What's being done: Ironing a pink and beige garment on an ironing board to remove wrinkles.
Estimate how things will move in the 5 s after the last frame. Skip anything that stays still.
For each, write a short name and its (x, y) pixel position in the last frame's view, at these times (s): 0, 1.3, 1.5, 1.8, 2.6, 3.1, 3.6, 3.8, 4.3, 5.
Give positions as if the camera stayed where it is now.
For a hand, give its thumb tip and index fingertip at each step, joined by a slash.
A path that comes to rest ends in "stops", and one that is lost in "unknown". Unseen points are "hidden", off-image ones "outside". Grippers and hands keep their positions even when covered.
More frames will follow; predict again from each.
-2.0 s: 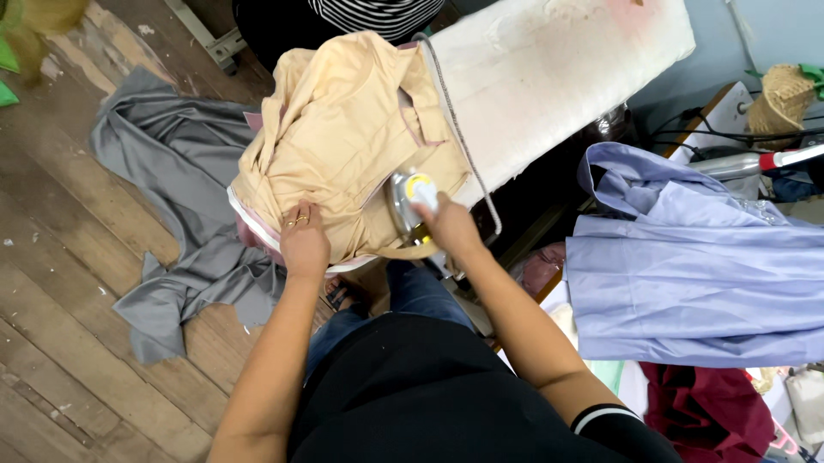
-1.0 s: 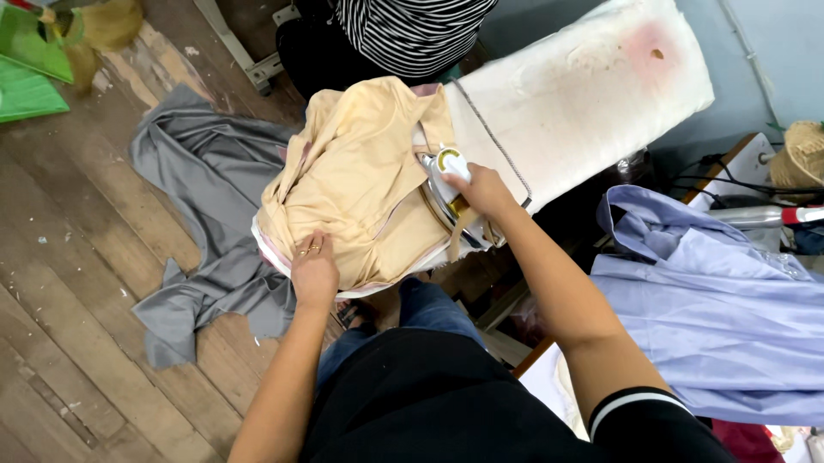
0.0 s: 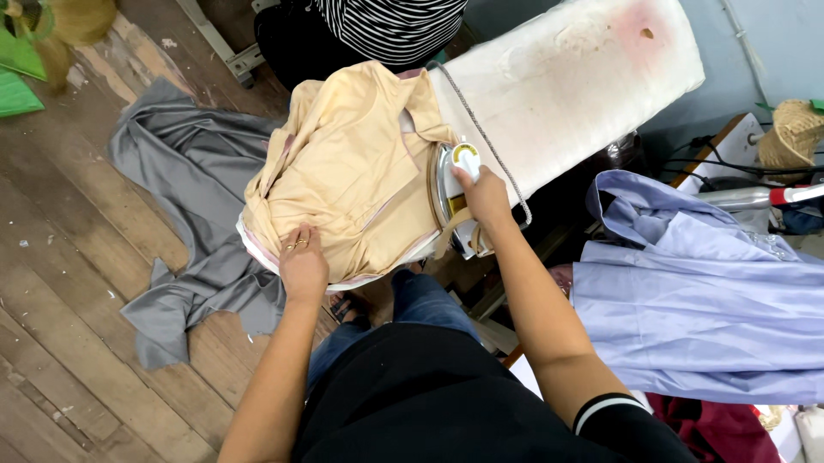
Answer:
chrome iron with white handle: (462, 195) (441, 228) (435, 209) (403, 253) (418, 203) (340, 181) (353, 180) (362, 213) (459, 140) (442, 103)
left hand: (312, 243)/(314, 226) (313, 241)/(314, 224) (313, 240)/(314, 223) (311, 241)/(312, 226) (315, 242)/(316, 225) (315, 248)/(315, 226) (314, 249)/(315, 228) (313, 249)/(314, 228) (355, 251)/(320, 226) (352, 256)/(320, 229)
right hand: (447, 169)/(470, 178) (428, 218)/(452, 214) (415, 198)/(438, 201) (386, 258)/(407, 243) (397, 194)/(423, 186) (309, 172)/(340, 166) (326, 168)/(355, 166) (339, 207)/(366, 200) (436, 120)/(456, 129) (419, 82)/(441, 85)

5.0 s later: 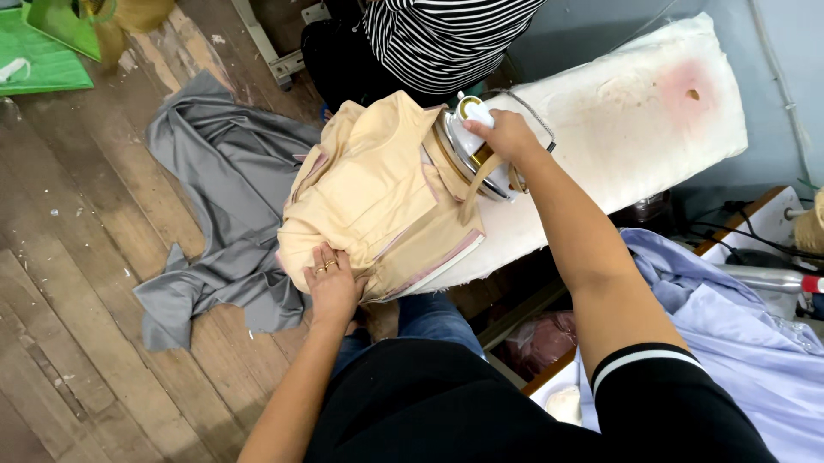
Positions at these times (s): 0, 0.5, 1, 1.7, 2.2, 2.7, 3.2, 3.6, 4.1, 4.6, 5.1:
chrome iron with white handle: (476, 148) (484, 159) (487, 189) (528, 199) (530, 203) (530, 203) (530, 203) (530, 203) (530, 203) (526, 198) (478, 178)
pink and beige garment: (373, 195) (375, 195) (375, 198) (360, 212) (356, 210) (358, 214) (352, 217) (356, 215) (351, 213) (347, 214) (341, 218)
left hand: (366, 281)/(339, 251) (366, 280)/(338, 249) (389, 244)/(384, 221) (345, 261)/(343, 257) (337, 258)/(337, 263) (330, 254)/(332, 261) (329, 262)/(331, 267) (340, 260)/(342, 264) (411, 222)/(414, 222) (412, 237)/(411, 220) (405, 230)/(405, 222)
right hand: (457, 126)/(478, 129) (465, 138)/(486, 143) (471, 178)/(485, 174) (522, 173)/(547, 174) (426, 214)/(435, 187) (425, 208)/(446, 196) (418, 175)/(440, 158) (425, 248)/(429, 243) (418, 271)/(422, 269) (518, 180)/(541, 180) (457, 194)/(480, 173)

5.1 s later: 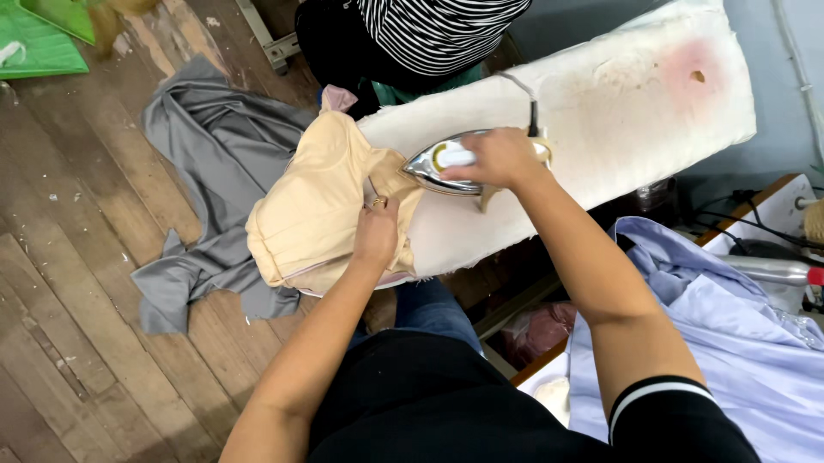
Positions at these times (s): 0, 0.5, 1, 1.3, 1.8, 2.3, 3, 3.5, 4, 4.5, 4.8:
chrome iron with white handle: (466, 161) (451, 163) (445, 164) (444, 160) (441, 163) (420, 164) (413, 184) (417, 177) (417, 184) (421, 192) (420, 192)
left hand: (394, 216)/(394, 208) (390, 241)/(389, 228) (386, 235)/(385, 228) (415, 254)/(415, 253) (412, 252)/(415, 254) (405, 260)/(406, 265) (400, 266)/(397, 272) (405, 265)/(403, 271) (398, 268)/(397, 274) (402, 272)/(400, 279) (405, 264)/(404, 265)
right hand: (443, 177)/(469, 156) (429, 174)/(448, 153) (422, 168)/(442, 151) (419, 161)/(440, 147) (413, 186)/(432, 161) (397, 193)/(417, 165) (392, 218)/(404, 186) (382, 189)/(409, 171) (395, 209)/(413, 182) (393, 209)/(418, 187) (391, 200)/(419, 183)

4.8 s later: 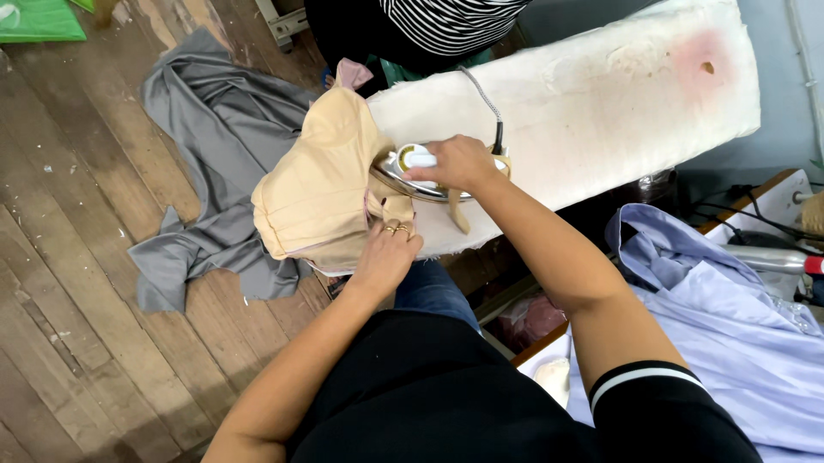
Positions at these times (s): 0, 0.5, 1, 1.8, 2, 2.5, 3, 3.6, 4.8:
chrome iron with white handle: (433, 170) (484, 194) (472, 189) (448, 166) (443, 170) (434, 157) (460, 170) (479, 182) (501, 166)
pink and beige garment: (324, 180) (332, 179) (331, 180) (330, 180) (326, 182) (330, 180) (332, 181) (330, 180) (356, 200)
left hand: (415, 241)/(413, 243) (411, 234)/(411, 238) (408, 241)/(411, 244) (407, 237)/(408, 240) (408, 239)/(410, 242) (410, 250)/(404, 254) (405, 247)/(402, 250) (410, 242)/(411, 242) (445, 332)/(449, 310)
right hand: (405, 175)/(432, 161) (461, 193)/(484, 183) (447, 186)/(473, 177) (419, 164)/(448, 157) (411, 176)/(436, 162) (400, 169)/(422, 152) (432, 167)/(456, 159) (455, 183)/(479, 174) (448, 207)/(445, 202)

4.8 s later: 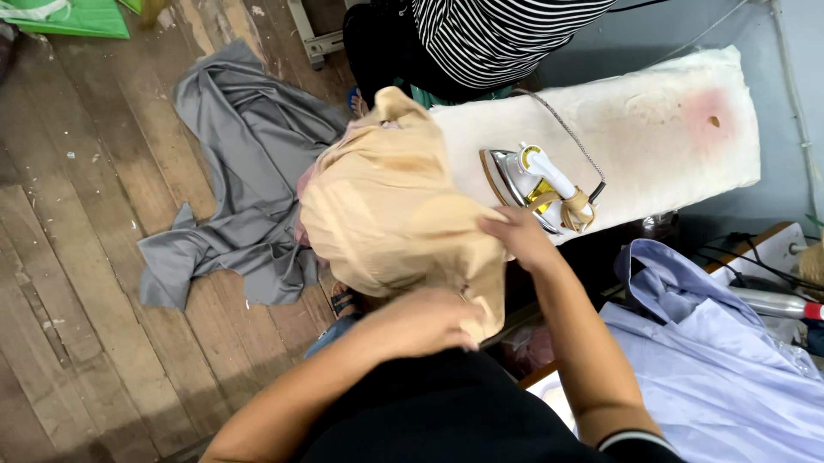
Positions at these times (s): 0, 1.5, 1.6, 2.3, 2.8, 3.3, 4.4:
chrome iron with white handle: (533, 188) (397, 228) (391, 207) (394, 213) (433, 283) (450, 272) (452, 229)
pink and beige garment: (397, 206) (385, 193) (386, 195) (387, 195) (394, 193) (397, 194) (404, 187)
left hand: (476, 337)/(480, 317) (336, 228)/(341, 213) (336, 229)/(340, 214) (332, 226)/(341, 214) (330, 225)/(340, 212) (400, 189)/(406, 162) (381, 178)/(380, 170)
right hand: (479, 222)/(476, 217) (377, 221)/(400, 219) (374, 189)/(397, 186) (381, 192)/(400, 196) (419, 279)/(437, 273) (444, 272)/(460, 266) (446, 222)/(462, 227)

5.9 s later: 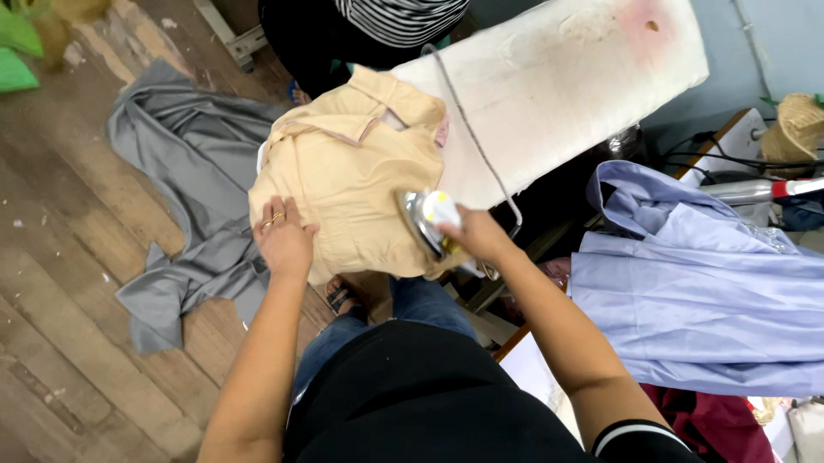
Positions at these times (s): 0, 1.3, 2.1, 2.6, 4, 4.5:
chrome iron with white handle: (438, 229) (417, 204) (366, 184) (360, 191) (424, 205) (425, 205)
right hand: (431, 232)/(447, 221) (401, 201)/(422, 197) (347, 179)/(372, 173) (338, 184)/(362, 179) (407, 197)/(433, 196) (415, 205)/(437, 195)

